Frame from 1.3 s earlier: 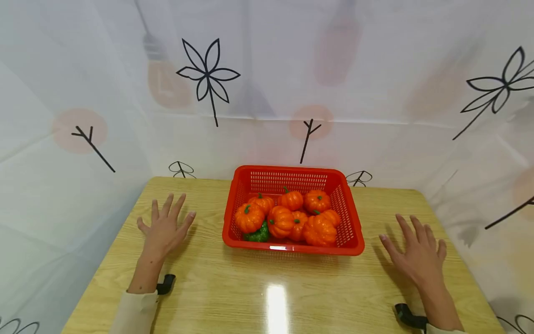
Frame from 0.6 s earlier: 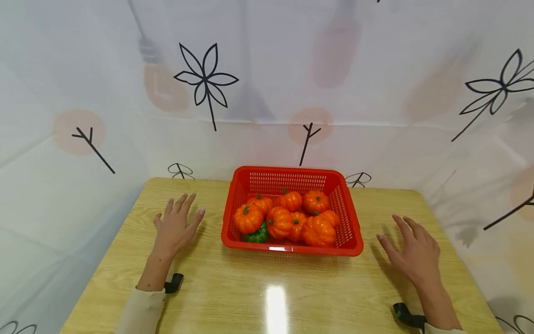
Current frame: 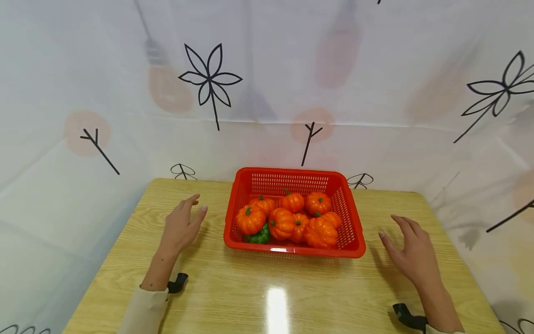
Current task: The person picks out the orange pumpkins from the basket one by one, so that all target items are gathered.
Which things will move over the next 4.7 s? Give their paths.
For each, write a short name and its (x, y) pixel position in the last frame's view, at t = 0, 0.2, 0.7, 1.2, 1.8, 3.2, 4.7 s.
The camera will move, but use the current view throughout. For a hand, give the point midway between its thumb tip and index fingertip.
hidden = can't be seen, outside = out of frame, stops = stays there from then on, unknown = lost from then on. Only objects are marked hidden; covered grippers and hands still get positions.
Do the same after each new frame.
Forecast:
orange toy pumpkin: (321, 234) (321, 234) (321, 234) (321, 234) (321, 234) (317, 233) (326, 218)
left hand: (210, 201) (214, 201) (224, 199) (235, 196) (245, 196) stops
right hand: (396, 226) (393, 224) (383, 221) (368, 221) (344, 221) (318, 232) (335, 214)

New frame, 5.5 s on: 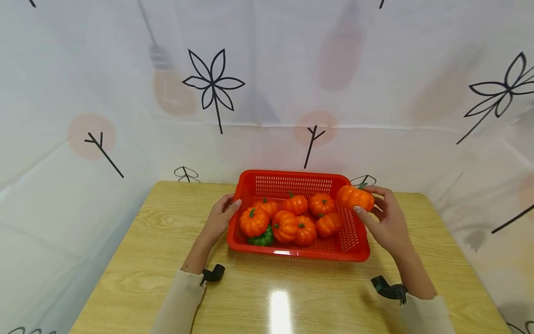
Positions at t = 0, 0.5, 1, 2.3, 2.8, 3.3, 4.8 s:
orange toy pumpkin: (355, 199) (370, 191) (372, 194) (366, 201) stops
right hand: (369, 200) (384, 195) (385, 197) (382, 200) (368, 196) (339, 214) (329, 230)

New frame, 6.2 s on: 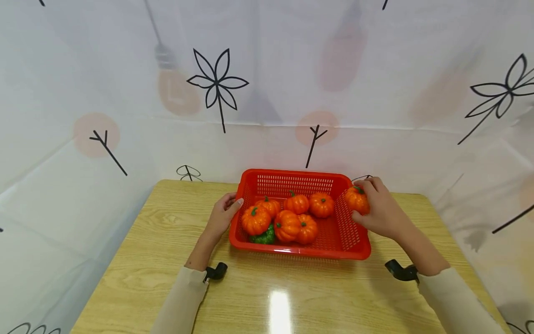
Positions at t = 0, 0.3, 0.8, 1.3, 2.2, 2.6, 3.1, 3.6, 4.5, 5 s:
orange toy pumpkin: (358, 199) (372, 194) (393, 191) (396, 196) (390, 204) stops
right hand: (364, 199) (379, 194) (400, 190) (403, 196) (398, 203) (401, 203) (382, 202) (344, 211) (303, 234) (297, 236)

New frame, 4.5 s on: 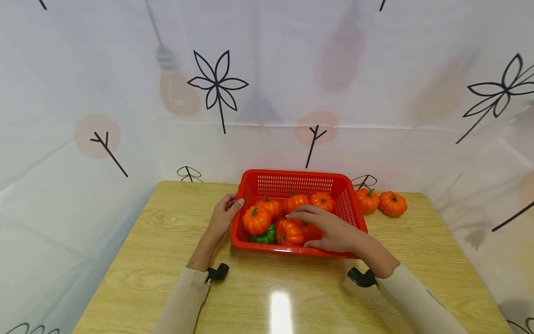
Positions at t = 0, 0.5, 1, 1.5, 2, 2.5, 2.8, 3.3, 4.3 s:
orange toy pumpkin: (290, 233) (290, 233) (291, 231) (301, 224) (319, 214) (341, 204) (359, 199) (385, 190) (421, 191)
right hand: (303, 233) (297, 236) (299, 233) (311, 224) (330, 216) (354, 209) (373, 202) (399, 194) (434, 193)

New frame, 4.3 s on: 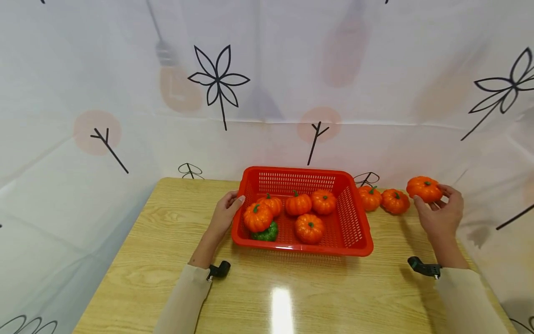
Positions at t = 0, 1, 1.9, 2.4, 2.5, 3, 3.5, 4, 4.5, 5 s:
orange toy pumpkin: (425, 189) (426, 205) (423, 203) stops
right hand: (437, 191) (439, 206) (441, 206) (424, 194) (417, 192) (370, 193) (326, 204) (292, 216) (268, 223) (263, 222)

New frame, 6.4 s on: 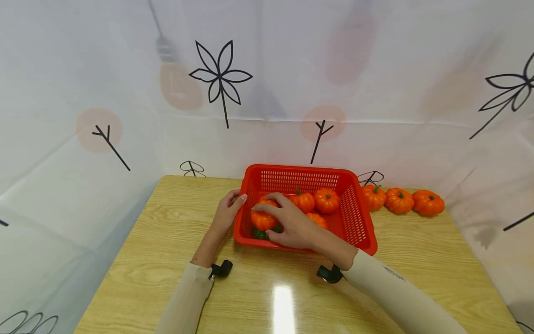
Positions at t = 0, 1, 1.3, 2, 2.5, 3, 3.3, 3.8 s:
orange toy pumpkin: (265, 215) (296, 214) (311, 212) (338, 209) (361, 207) (378, 206) (385, 207) (380, 216)
right hand: (267, 222) (301, 221) (314, 217) (342, 213) (366, 209) (382, 209) (389, 208) (384, 218)

